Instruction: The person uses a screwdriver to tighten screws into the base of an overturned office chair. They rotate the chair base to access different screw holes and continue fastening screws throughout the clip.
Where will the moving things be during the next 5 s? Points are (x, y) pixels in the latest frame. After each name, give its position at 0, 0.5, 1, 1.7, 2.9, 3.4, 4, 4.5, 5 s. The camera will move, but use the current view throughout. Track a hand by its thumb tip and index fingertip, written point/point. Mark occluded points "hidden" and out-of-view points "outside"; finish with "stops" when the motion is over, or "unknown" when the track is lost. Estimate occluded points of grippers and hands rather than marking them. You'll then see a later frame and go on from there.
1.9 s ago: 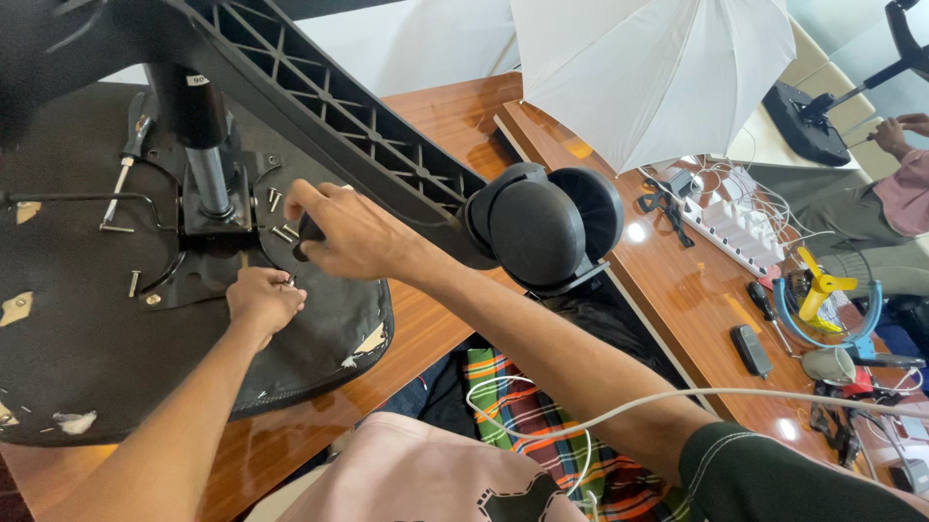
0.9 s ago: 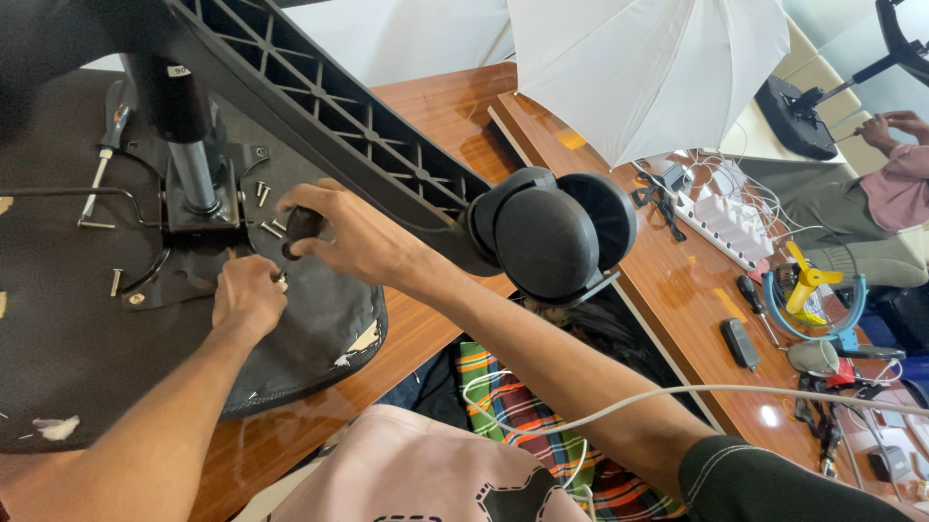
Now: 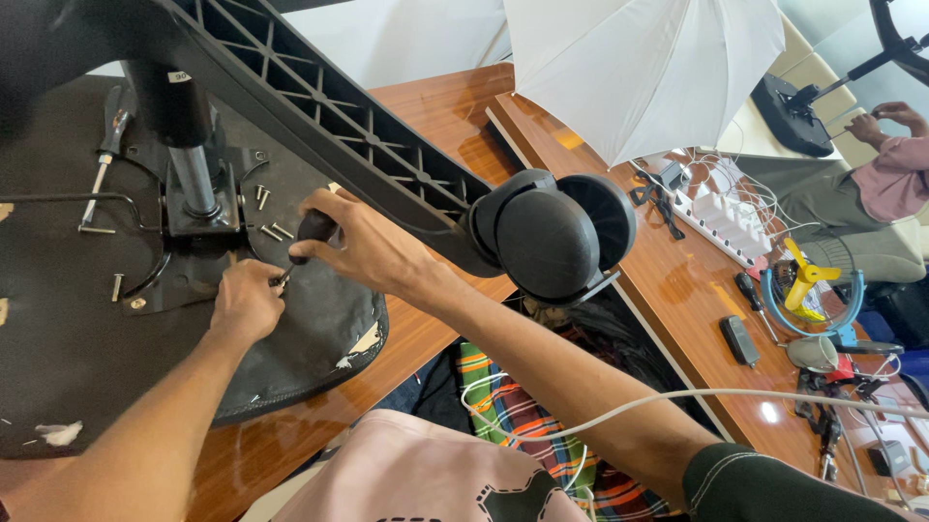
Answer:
black-handled screwdriver: (302, 251) (296, 244) (294, 245) (311, 255) (368, 248) (339, 295) (339, 301) (314, 265) (314, 290)
black and blue-grey screwdriver: (106, 157) (106, 157) (106, 157) (106, 157) (106, 157) (106, 157) (99, 141) (31, 223) outside
left hand: (277, 295)/(282, 276) (283, 288)/(277, 282) (284, 288)/(272, 289) (290, 287)/(277, 281) (141, 256)/(137, 265) unknown
right hand: (297, 254)/(306, 211) (295, 240)/(298, 198) (293, 250)/(284, 207) (304, 248)/(330, 237) (387, 251)/(396, 238) (352, 338)/(373, 314) (346, 342)/(363, 315) (320, 301)/(333, 279) (240, 316)/(233, 258)

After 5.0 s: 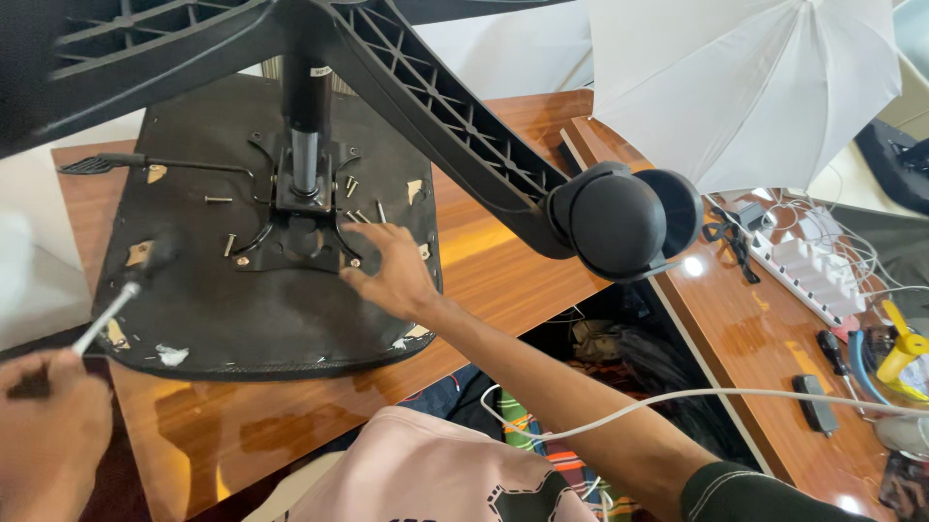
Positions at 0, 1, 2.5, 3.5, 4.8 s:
black and blue-grey screwdriver: (131, 289) (380, 274) (408, 248) (425, 259) (396, 230)
left hand: (75, 355)/(83, 367) (505, 501)/(505, 479) (526, 508)/(526, 495) (512, 491)/(512, 478) (365, 329)/(355, 267)
right hand: (346, 276)/(348, 226) (413, 291)/(410, 269) (432, 252)/(436, 254) (438, 253)/(437, 234) (382, 232)/(387, 207)

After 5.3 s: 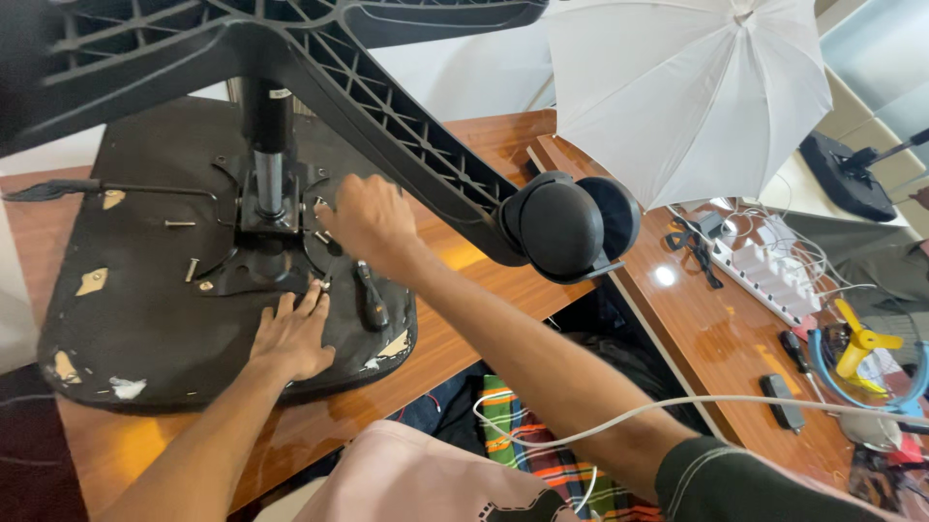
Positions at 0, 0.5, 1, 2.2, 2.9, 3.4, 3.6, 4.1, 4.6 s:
black star-shaped chair base with casters: (273, 23) (273, 23) (273, 23) (273, 23) (273, 23) (273, 23) (273, 23) (273, 23) (268, 42)
left hand: (326, 355)/(320, 293) (328, 361)/(326, 295) (326, 364)/(323, 299) (332, 359)/(323, 303) (312, 348)/(314, 302) (308, 359)/(311, 303) (303, 359)/(308, 302) (322, 362)/(311, 303) (474, 236)/(514, 260)
right hand: (316, 213)/(353, 208) (365, 256)/(353, 250) (338, 241)/(371, 231) (317, 234)/(328, 203) (330, 233)/(353, 204) (321, 235)/(353, 206) (321, 225)/(363, 205) (328, 225)/(352, 206) (337, 241)/(331, 189)

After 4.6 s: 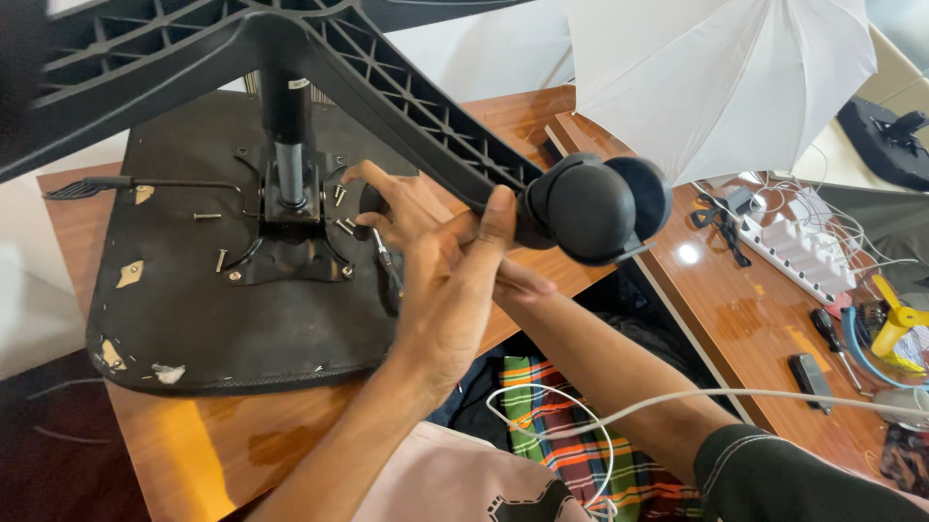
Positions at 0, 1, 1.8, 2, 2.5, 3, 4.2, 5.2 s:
left hand: (498, 213)/(537, 238) (331, 349)/(331, 277) (325, 353)/(331, 287) (328, 350)/(333, 286) (327, 345)/(334, 284) (325, 348)/(329, 286) (324, 355)/(333, 289) (323, 356)/(333, 289)
right hand: (358, 224)/(350, 171) (349, 218)/(353, 175) (352, 218)/(347, 168) (344, 227)/(360, 182) (345, 219)/(352, 171) (361, 229)/(362, 174) (341, 208)/(360, 182) (342, 213)/(382, 193)

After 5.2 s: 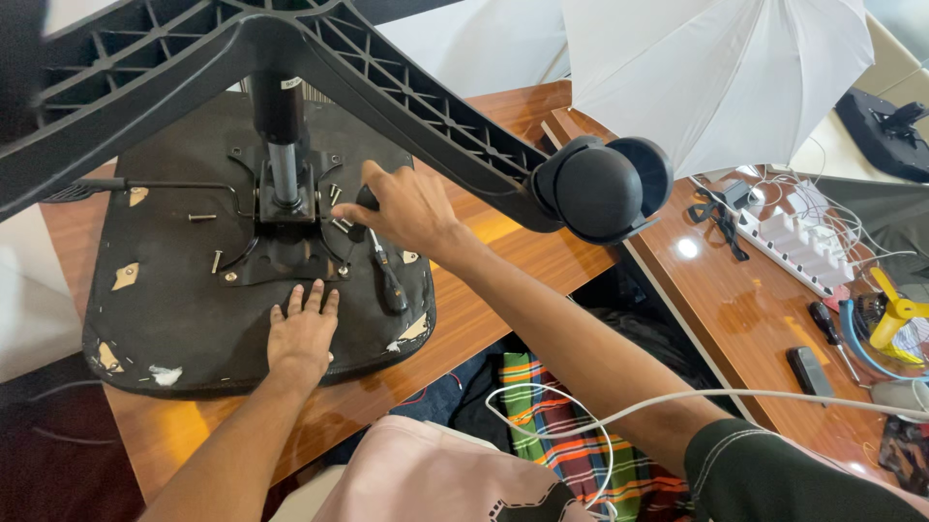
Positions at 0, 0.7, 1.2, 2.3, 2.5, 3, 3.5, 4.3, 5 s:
right hand: (340, 214)/(379, 194) (333, 217)/(350, 185) (337, 204)/(370, 194) (338, 212)/(347, 181) (343, 213)/(367, 186) (323, 210)/(339, 180) (328, 210)/(347, 177) (351, 222)/(346, 173) (346, 226)/(368, 198)

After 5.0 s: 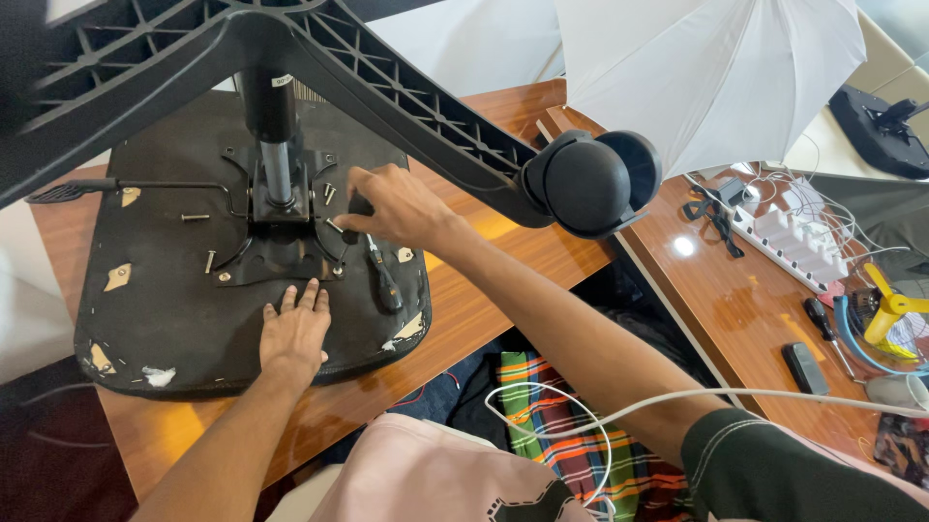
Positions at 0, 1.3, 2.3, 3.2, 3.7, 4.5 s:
right hand: (342, 225)/(364, 197) (332, 221)/(343, 186) (321, 226)/(343, 188) (343, 210)/(365, 183) (349, 219)/(366, 200) (348, 224)/(345, 178)

